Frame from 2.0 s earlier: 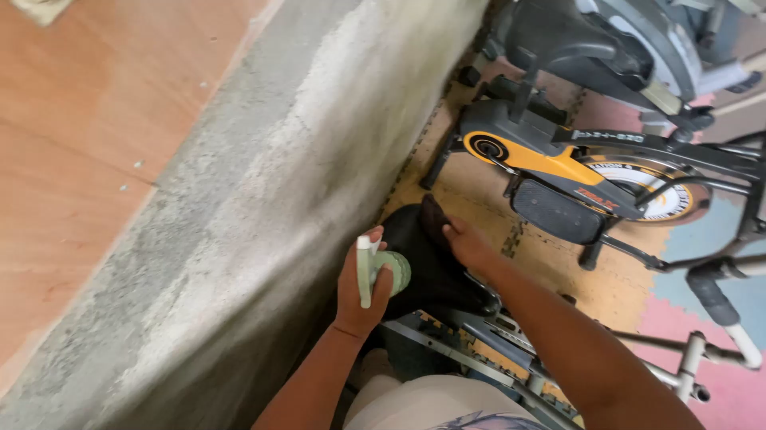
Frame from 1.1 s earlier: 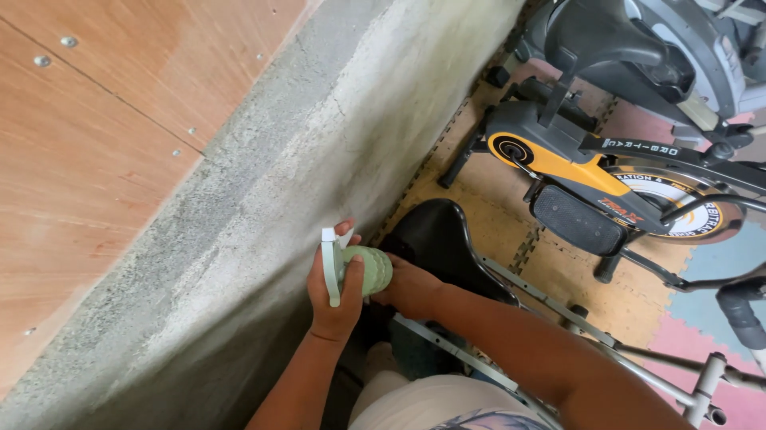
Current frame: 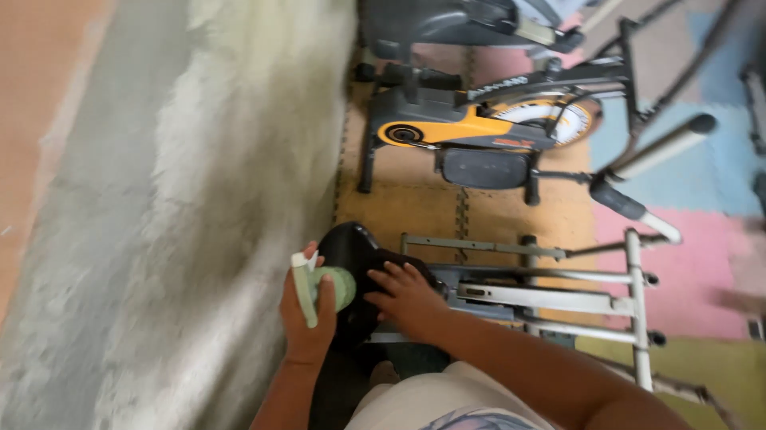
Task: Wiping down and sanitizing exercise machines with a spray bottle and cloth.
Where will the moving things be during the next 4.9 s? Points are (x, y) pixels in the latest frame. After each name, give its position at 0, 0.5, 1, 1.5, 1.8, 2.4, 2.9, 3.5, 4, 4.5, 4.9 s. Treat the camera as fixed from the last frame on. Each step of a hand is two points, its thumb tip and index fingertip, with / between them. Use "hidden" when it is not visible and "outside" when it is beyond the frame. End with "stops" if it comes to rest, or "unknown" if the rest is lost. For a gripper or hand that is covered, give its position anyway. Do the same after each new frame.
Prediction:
pale green spray bottle: (323, 288) (377, 268) (458, 287) (538, 289) (522, 278) (485, 270) (485, 271) (570, 324) (428, 337) (448, 327) (467, 320)
dark cleaning cloth: (389, 275) (418, 282) (537, 351) (580, 325) (632, 299) (617, 304) (512, 299) (502, 357) (504, 354) (515, 305) (600, 294)
left hand: (325, 277)/(310, 249) (382, 260)/(383, 228) (464, 282)/(472, 252) (548, 291)/(559, 266) (532, 282)/(538, 263) (496, 274)/(498, 258) (491, 277)/(502, 262) (567, 334)/(591, 322) (443, 324)/(443, 311) (452, 330)/(457, 318) (475, 324)/(477, 307)
right hand: (388, 310)/(372, 298) (432, 311)/(422, 290) (570, 356)/(556, 349) (589, 328)/(587, 326) (633, 309)/(643, 304) (584, 303)/(599, 293) (485, 302)/(493, 286) (504, 373)/(507, 367) (508, 371)/(510, 364) (524, 321)/(525, 313) (576, 297)/(593, 288)

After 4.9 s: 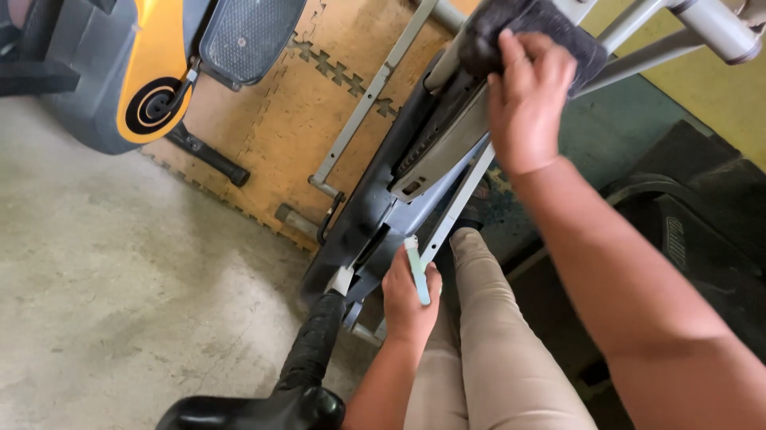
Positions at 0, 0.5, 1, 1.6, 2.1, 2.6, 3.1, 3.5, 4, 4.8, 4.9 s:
pale green spray bottle: (419, 275) (417, 277) (433, 284) (418, 272) (419, 273) (428, 272) (444, 263) (450, 267) (448, 263) (384, 225) (385, 222)
dark cleaning cloth: (527, 33) (447, 192) (509, 158) (474, 147) (415, 214) (505, 150) (518, 158) (603, 10) (463, 170) outside (463, 15)
left hand: (432, 266)/(413, 243) (427, 269)/(408, 248) (439, 274)/(435, 259) (424, 262)/(411, 246) (429, 267)/(409, 245) (438, 268)/(422, 243) (451, 257)/(437, 234) (461, 262)/(448, 237) (458, 257)/(443, 232) (393, 214)/(365, 202) (396, 213)/(368, 200)
right hand: (501, 81)/(507, 41) (451, 229)/(432, 213) (523, 180)/(523, 165) (460, 174)/(462, 153) (443, 226)/(417, 215) (507, 156)/(507, 143) (528, 177)/(524, 162) (620, 39)/outside (476, 193)/(468, 174) (473, 8)/outside (448, 56)/(444, 37)

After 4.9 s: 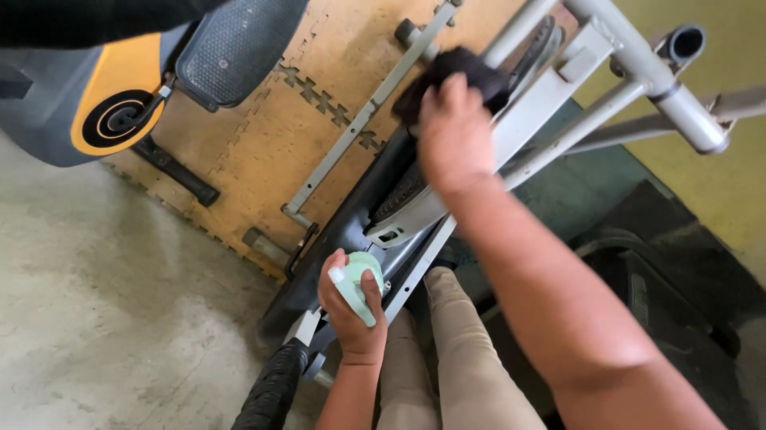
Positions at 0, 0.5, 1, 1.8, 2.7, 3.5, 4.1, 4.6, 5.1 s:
pale green spray bottle: (357, 282) (362, 280) (366, 285) (374, 353) (350, 343) (358, 340) (365, 349) (365, 343) (387, 363)
dark cleaning cloth: (452, 79) (428, 96) (488, 153) (340, 267) (329, 236) (349, 193) (342, 262) (342, 265) (336, 269)
left hand: (369, 273)/(340, 256) (372, 274)/(347, 258) (380, 277)/(353, 260) (358, 324)/(353, 312) (348, 327)/(324, 319) (358, 326)/(334, 315) (371, 335)/(344, 322) (374, 332)/(348, 314) (400, 353)/(380, 329)
right hand: (434, 116)/(432, 96) (516, 78)/(488, 89) (452, 181)/(462, 175) (379, 289)/(353, 269) (339, 260)/(319, 247) (339, 220)/(339, 213) (378, 284)/(347, 274) (379, 279)/(352, 276) (367, 279)/(347, 275)

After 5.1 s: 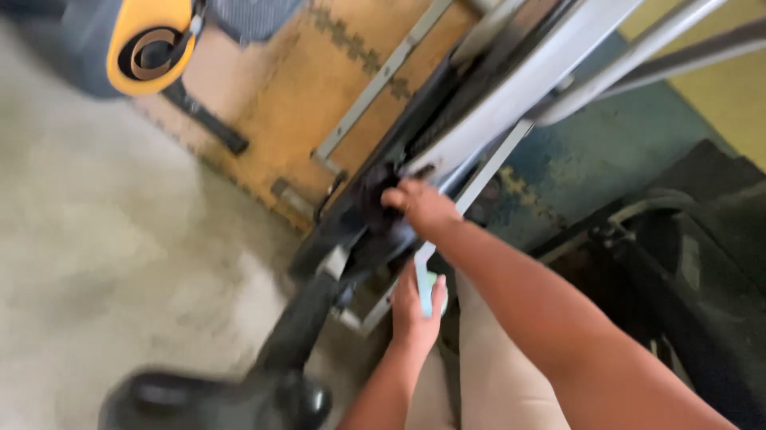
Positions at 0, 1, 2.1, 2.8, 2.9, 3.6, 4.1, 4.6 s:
pale green spray bottle: (429, 289) (381, 346) (360, 336) (367, 335) (372, 339) (396, 335) (407, 324) (416, 334)
dark cleaning cloth: (377, 197) (419, 218) (388, 241) (373, 246) (383, 242) (413, 209) (434, 189) (507, 134)
left hand: (442, 279)/(422, 255) (393, 337)/(380, 314) (365, 328)/(358, 307) (372, 327)/(364, 309) (378, 329)/(372, 311) (404, 330)/(396, 310) (415, 322)/(407, 301) (425, 329)/(411, 308)
right hand: (409, 209)/(388, 204) (444, 245)/(425, 229) (384, 282)/(367, 267) (402, 271)/(372, 265) (414, 271)/(382, 264) (433, 237)/(409, 232) (423, 222)/(424, 195) (524, 170)/(514, 139)

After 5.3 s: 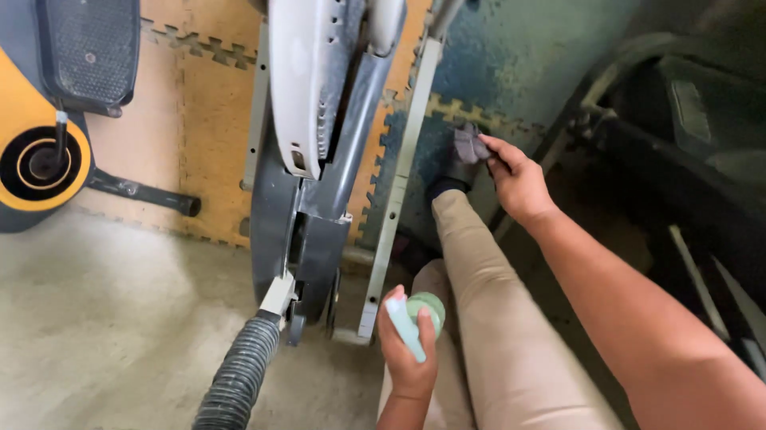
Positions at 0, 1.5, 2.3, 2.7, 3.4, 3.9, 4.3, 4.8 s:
pale green spray bottle: (414, 321) (400, 215) (396, 213) (382, 240) (372, 218) (403, 215) (427, 186) (420, 141)
dark cleaning cloth: (469, 146) (400, 170) (419, 86) (393, 208) (404, 150) (413, 97) outside outside
left hand: (423, 316)/(400, 295) (406, 207)/(398, 188) (401, 210)/(395, 190) (389, 229)/(382, 209) (380, 209)/(370, 189) (410, 205)/(402, 182) (436, 171)/(431, 142) (432, 130)/(426, 97)
right hand: (489, 162)/(482, 140) (417, 192)/(395, 187) (425, 109)/(402, 85) (390, 251)/(379, 221) (387, 274)/(374, 267) (454, 117)/(421, 88) outside outside

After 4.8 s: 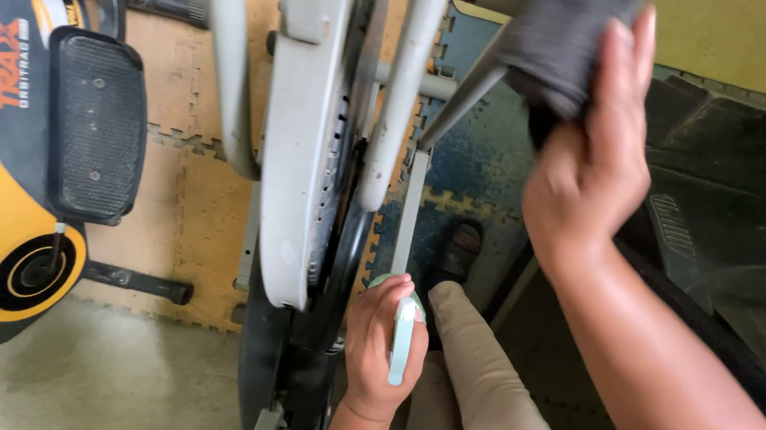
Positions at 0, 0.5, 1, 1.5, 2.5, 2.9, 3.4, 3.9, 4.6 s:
pale green spray bottle: (402, 328) (371, 329) (374, 310) (377, 319) (345, 272) (341, 268) (343, 270) stops
dark cleaning cloth: (563, 54) (375, 102) (393, 221) (430, 206) (361, 211) (374, 210) (442, 99) (388, 196) (365, 156)
left hand: (415, 312)/(407, 285) (379, 312)/(363, 289) (386, 299)/(375, 265) (389, 300)/(375, 272) (351, 254)/(334, 222) stops
right hand: (592, 129)/(610, 54) (412, 171)/(403, 110) (426, 265)/(401, 227) (449, 248)/(454, 203) (369, 223)/(364, 189) (401, 226)/(384, 213) (469, 126)/(445, 87) (397, 225)/(400, 203) (384, 205)/(360, 169)

